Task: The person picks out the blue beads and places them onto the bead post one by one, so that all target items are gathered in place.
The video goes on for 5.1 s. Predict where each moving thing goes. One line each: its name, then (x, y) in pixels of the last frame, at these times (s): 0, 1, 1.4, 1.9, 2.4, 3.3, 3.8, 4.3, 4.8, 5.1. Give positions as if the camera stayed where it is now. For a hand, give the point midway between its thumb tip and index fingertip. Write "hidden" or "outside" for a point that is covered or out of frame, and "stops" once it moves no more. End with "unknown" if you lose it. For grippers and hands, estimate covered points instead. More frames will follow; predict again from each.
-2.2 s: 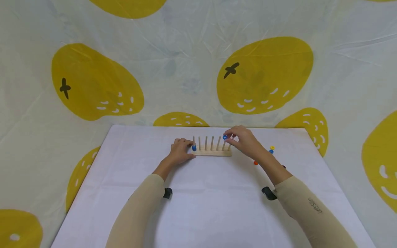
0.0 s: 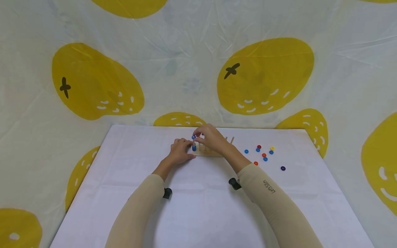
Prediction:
blue bead: (194, 137) (194, 145) stops
blue bead: (265, 159) (265, 159) (265, 159) (265, 159) (265, 159) (265, 158) (266, 158) (267, 155) (262, 143) (254, 137)
right hand: (197, 139) (211, 136) (228, 137) (252, 144) (270, 153) (270, 161) (270, 161) (270, 158) (266, 145) (258, 139)

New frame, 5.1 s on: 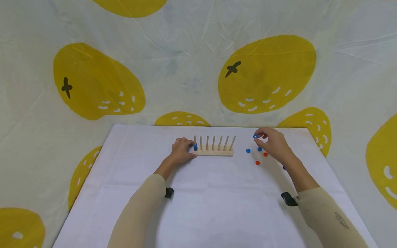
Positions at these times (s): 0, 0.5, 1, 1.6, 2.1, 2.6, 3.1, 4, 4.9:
blue bead: (256, 136) (236, 132) (216, 134) (205, 135) (196, 134) (195, 135) (195, 137) (195, 144) (195, 144)
right hand: (260, 139) (240, 134) (219, 136) (208, 138) (200, 137) (198, 137) (198, 138) (202, 136) (236, 139)

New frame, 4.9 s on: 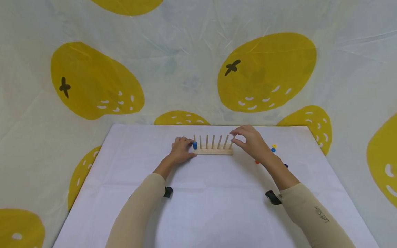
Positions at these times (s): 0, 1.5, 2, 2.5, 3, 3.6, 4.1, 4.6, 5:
blue bead: hidden (249, 150) (248, 150) (249, 145) (246, 135) (226, 133) (208, 133) (197, 132) (194, 134)
right hand: (235, 138) (250, 151) (251, 152) (251, 147) (249, 138) (229, 134) (210, 135) (200, 134) (196, 135)

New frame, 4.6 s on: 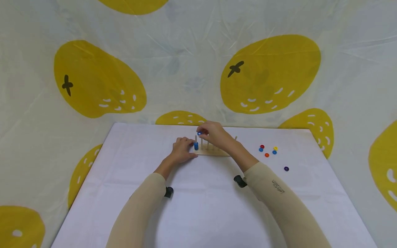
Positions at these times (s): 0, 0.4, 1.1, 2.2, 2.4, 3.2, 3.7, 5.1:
blue bead: (199, 133) (196, 134) (196, 136) (196, 143) stops
right hand: (202, 135) (198, 135) (198, 137) (200, 137) (201, 137) (224, 135) (252, 142) (265, 151)

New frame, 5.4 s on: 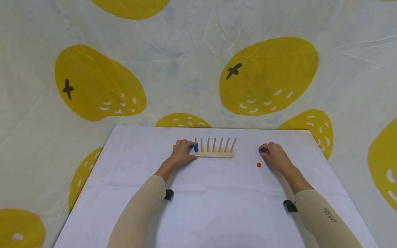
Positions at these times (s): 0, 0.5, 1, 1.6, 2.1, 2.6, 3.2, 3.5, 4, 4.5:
blue bead: (261, 151) (261, 150) (262, 147) (251, 142) (238, 135) (220, 131) (203, 134) (198, 134) (196, 137) (196, 138)
right hand: (264, 153) (265, 152) (264, 149) (254, 144) (241, 136) (223, 133) (205, 136) (201, 137) (199, 138) (199, 139)

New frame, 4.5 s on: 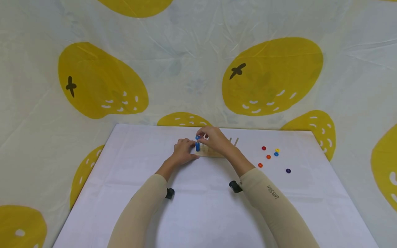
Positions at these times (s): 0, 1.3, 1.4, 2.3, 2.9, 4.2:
right hand: (201, 139) (206, 138) (208, 138) (242, 140) (269, 148) (280, 156)

